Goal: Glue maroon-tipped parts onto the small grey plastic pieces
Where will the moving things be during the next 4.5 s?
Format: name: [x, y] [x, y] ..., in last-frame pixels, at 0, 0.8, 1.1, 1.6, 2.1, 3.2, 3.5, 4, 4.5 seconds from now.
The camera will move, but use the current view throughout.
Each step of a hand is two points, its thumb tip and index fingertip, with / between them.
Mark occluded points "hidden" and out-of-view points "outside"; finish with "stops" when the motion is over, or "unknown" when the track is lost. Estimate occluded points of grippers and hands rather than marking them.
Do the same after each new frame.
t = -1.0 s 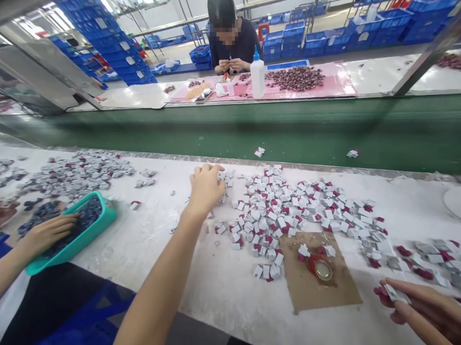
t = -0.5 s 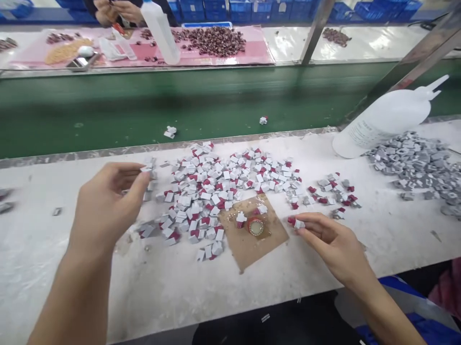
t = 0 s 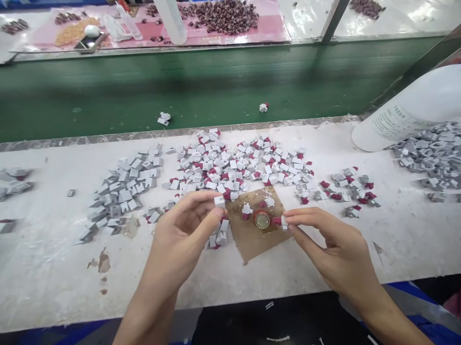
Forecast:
maroon-tipped grey part: [281, 221] [279, 203] [275, 202] [244, 178] [211, 116] [195, 113] stops
small grey plastic piece: [219, 201] [257, 200] [263, 201] [235, 178] [208, 119] [188, 115] stops
maroon-tipped grey part: [264, 107] [264, 107] [264, 107] [264, 107] [226, 93] [285, 220] [280, 224] [267, 222] [266, 219]
small grey plastic piece: hidden hidden hidden hidden hidden hidden hidden [151, 188] [207, 189]
left hand: [221, 206]/[218, 198] [261, 204]/[264, 199] [269, 206]/[272, 201] [240, 183]/[243, 177] [213, 124]/[211, 120] [141, 196]/[145, 183] [148, 188]/[147, 185] [159, 191]/[151, 186] [214, 195]/[212, 188]
right hand: [292, 225]/[285, 226] [284, 206]/[281, 203] [279, 206]/[276, 205] [253, 168]/[237, 166] [208, 96]/[212, 90] [288, 226]/[281, 211] [284, 230]/[278, 218] [278, 226]/[268, 221] [276, 222]/[265, 219]

